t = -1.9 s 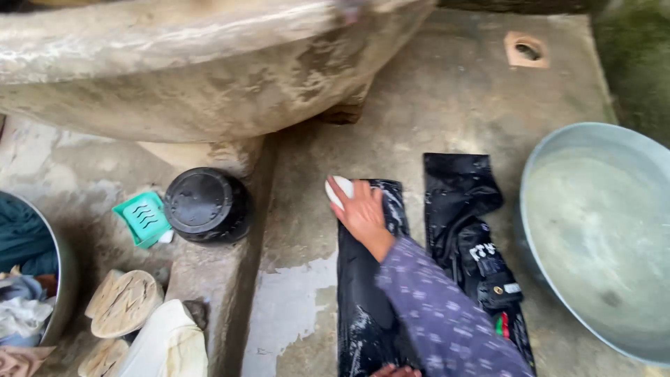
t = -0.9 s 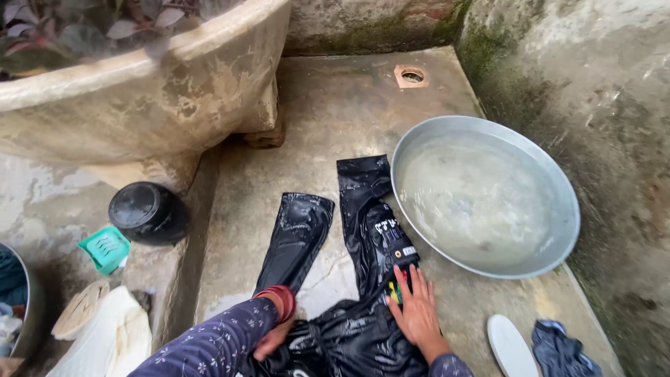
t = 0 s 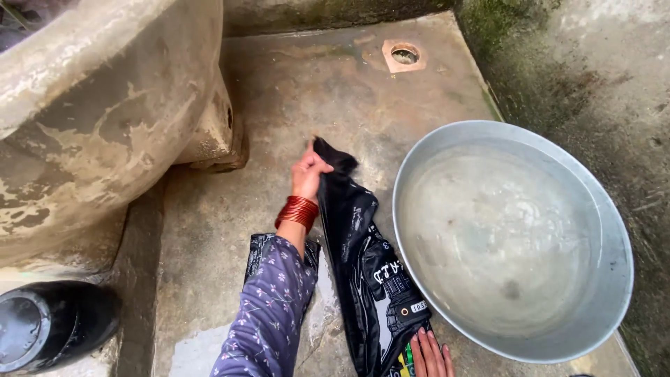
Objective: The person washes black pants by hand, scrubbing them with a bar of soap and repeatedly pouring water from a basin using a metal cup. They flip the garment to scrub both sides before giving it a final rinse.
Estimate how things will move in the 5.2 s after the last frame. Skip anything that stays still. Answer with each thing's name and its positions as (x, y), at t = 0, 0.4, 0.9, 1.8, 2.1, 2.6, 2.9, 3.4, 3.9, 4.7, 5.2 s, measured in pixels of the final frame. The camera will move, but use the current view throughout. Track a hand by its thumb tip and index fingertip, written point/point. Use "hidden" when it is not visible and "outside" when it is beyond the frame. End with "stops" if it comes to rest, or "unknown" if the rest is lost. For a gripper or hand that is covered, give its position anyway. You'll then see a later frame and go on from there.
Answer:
black pants: (361, 288) (335, 285) (337, 335) outside outside outside (324, 354) stops
white oval scrub brush: outside outside outside outside outside outside outside outside outside (452, 367) (359, 260)
left hand: (323, 165)/(319, 169) (285, 225)/(260, 209) (240, 336)/(238, 315) outside outside outside outside/(399, 369) outside/(377, 362) (378, 347)/(386, 323) outside outside
right hand: (399, 356)/(415, 327) (395, 370)/(414, 329) outside/(426, 354) outside outside (504, 264)/(501, 261) (455, 347)/(417, 355) (485, 272)/(458, 282) (535, 269)/(524, 261) outside (353, 300)/(359, 265)

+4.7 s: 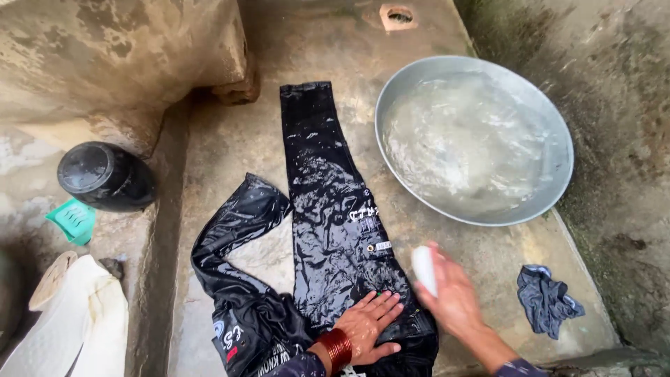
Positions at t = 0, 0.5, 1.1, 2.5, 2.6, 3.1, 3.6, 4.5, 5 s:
white oval scrub brush: (425, 271) (344, 177) (342, 155) (287, 262) (284, 203) (281, 232) (317, 240) (338, 169) (382, 260)
left hand: (397, 348)/(398, 306) (384, 352)/(399, 322) (383, 335)/(401, 320) (349, 351)/(371, 334) (347, 356)/(369, 332) (353, 345)/(374, 331) (357, 343)/(376, 325) (366, 314)/(374, 298) (314, 271)/(310, 246)
right hand: (423, 290)/(439, 250) (342, 199)/(348, 171) (337, 178)/(337, 151) (299, 280)/(279, 258) (297, 228)/(280, 210) (295, 258)/(274, 240) (327, 263)/(308, 241) (338, 183)/(343, 158) (370, 251)/(381, 242)

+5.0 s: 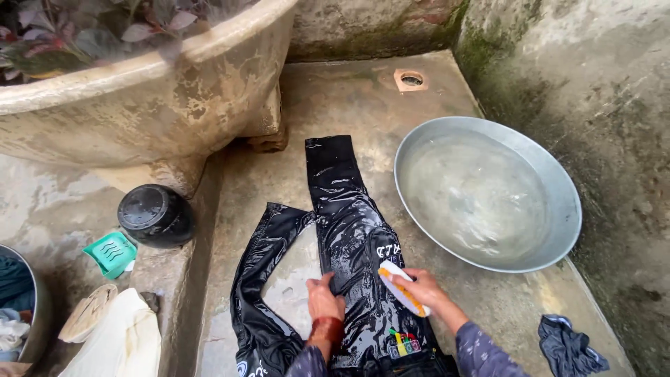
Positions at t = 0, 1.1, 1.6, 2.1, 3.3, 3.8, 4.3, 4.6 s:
white oval scrub brush: (403, 288) (366, 192) (369, 183) (363, 215) (340, 176) (373, 233) (339, 227) (339, 213)
left hand: (336, 297)/(333, 274) (381, 353)/(397, 342) (385, 345)/(398, 332) (396, 335)/(399, 320) (388, 319)/(383, 307) (388, 319)/(385, 308) (388, 306)/(383, 296) (383, 315)/(383, 298)
right hand: (390, 280)/(398, 272) (353, 200)/(353, 178) (354, 189)/(356, 167) (352, 217)/(347, 191) (327, 179)/(325, 158) (360, 228)/(354, 201) (331, 225)/(326, 199) (331, 210)/(332, 190)

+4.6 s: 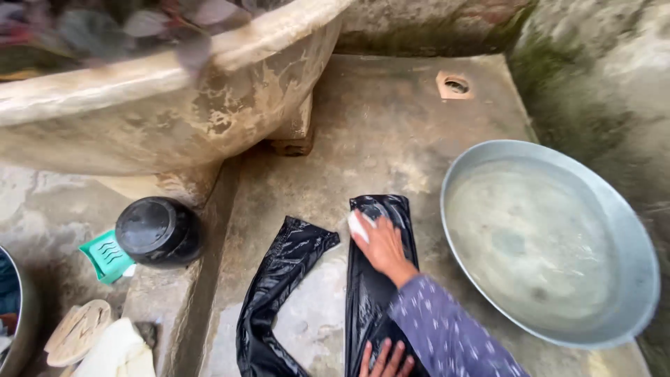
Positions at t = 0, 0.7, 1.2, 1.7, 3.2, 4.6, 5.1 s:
black pants: (366, 309) (366, 309) (366, 309) (366, 309) (366, 309) (366, 309) (356, 348)
white oval scrub brush: (361, 227) outside stops
left hand: (409, 367)/(412, 349) (370, 331)/(318, 299) outside/(443, 351) (415, 339)/(421, 322) (408, 284)/(400, 246) (372, 352)/(329, 311) (354, 310)/(355, 289)
right hand: (358, 236)/(361, 211) outside (586, 303)/(590, 291) (488, 279)/(461, 289) (580, 238)/(565, 239) outside/(416, 348) outside

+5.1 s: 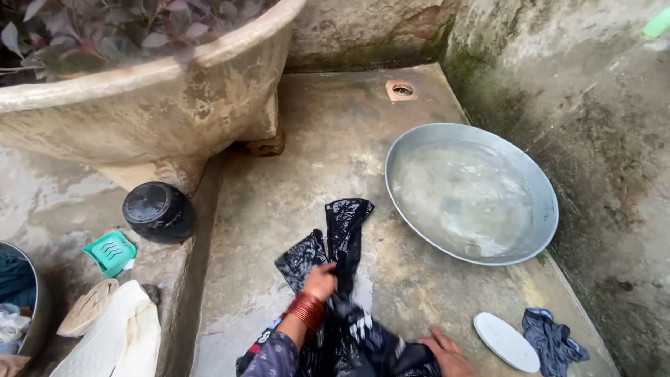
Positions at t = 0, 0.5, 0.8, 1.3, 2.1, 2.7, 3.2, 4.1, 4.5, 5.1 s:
black pants: (340, 319) (389, 263) (331, 247) (328, 267) (316, 283) (332, 297) (320, 242) (338, 207) stops
left hand: (332, 275)/(332, 261) (323, 119)/(333, 98) (261, 139)/(258, 127) outside/(296, 342) outside (301, 315)/(302, 294) (289, 221)/(272, 206) (464, 266)/(458, 243) (513, 248)/(499, 219) (412, 263)/(396, 235)
right hand: (422, 351)/(422, 318) (442, 333)/(426, 279) (305, 330)/(302, 290) (409, 330)/(418, 297) (387, 360)/(364, 314) (357, 303)/(357, 273) (351, 231)/(355, 208) outside outside outside

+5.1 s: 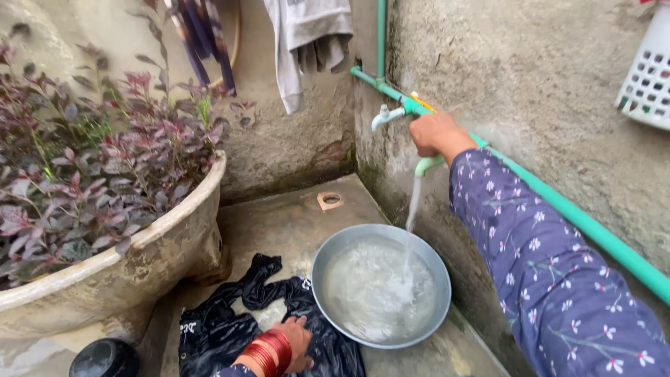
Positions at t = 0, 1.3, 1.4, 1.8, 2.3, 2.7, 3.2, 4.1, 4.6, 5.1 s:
metal cup: hidden outside outside (392, 308) (367, 292) (314, 298) (343, 271) (269, 297) (355, 270) (340, 298)
left hand: (311, 365)/(302, 340) outside outside outside outside (311, 355)/(316, 349) (264, 376)/outside (262, 357)/(265, 350) (219, 372)/(208, 365) (299, 357)/(304, 345)
right hand: (424, 144)/(425, 142) outside outside (414, 327)/(413, 299) (366, 293)/(356, 274) (328, 306)/(303, 285) (354, 281)/(334, 258) (265, 311)/(250, 298) (354, 264)/(355, 258) (347, 290)/(341, 275)

